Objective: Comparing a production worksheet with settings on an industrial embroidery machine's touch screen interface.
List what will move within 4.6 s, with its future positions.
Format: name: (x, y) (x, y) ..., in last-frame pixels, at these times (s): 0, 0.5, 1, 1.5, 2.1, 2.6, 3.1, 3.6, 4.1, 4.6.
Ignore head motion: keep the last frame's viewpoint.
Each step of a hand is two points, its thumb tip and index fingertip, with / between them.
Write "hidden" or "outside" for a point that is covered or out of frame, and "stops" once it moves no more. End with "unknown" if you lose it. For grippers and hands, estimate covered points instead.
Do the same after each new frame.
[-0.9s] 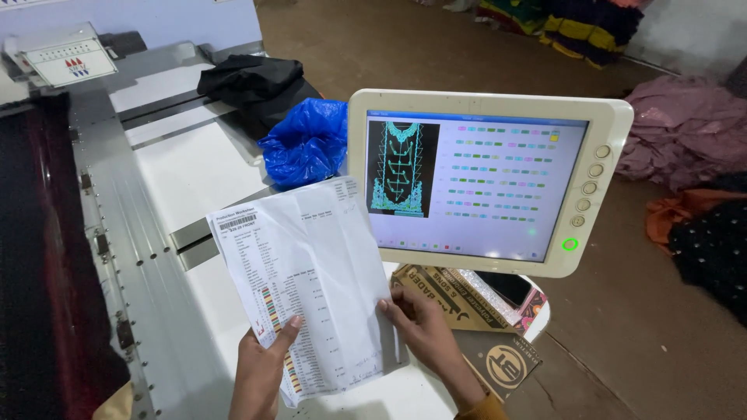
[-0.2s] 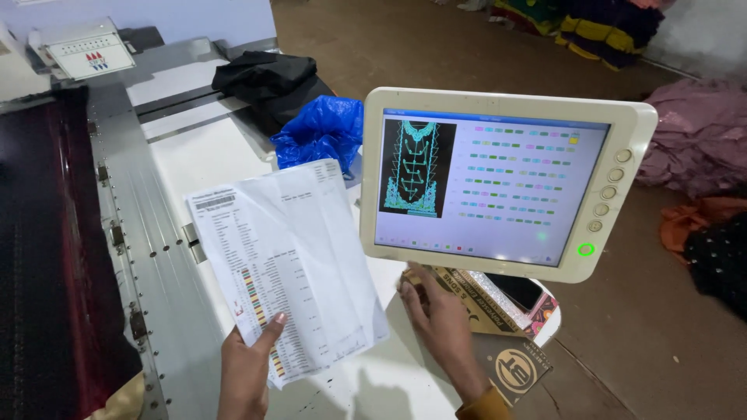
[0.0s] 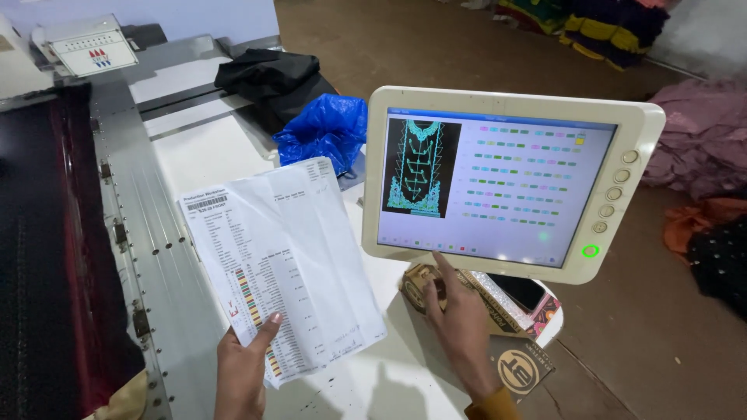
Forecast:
white printed production worksheet: (284, 271) (299, 270) (337, 278) (335, 287) (347, 281) (323, 274) (287, 269) (284, 272) (309, 278) (331, 295)
left hand: (278, 315)/(271, 309) (291, 315)/(286, 305) (322, 319)/(320, 307) (314, 316)/(311, 303) (328, 315)/(326, 302) (311, 316)/(302, 299) (283, 313)/(277, 302) (278, 316)/(272, 301) (298, 319)/(292, 304) (296, 307)/(297, 294)
right hand: (427, 283)/(437, 250) (418, 286)/(414, 275) (395, 299)/(393, 282) (395, 301)/(395, 280) (401, 296)/(399, 289) (393, 300)/(388, 294) (428, 287)/(436, 255) (381, 280)/(381, 239) (365, 290)/(365, 284) (391, 302)/(390, 303)

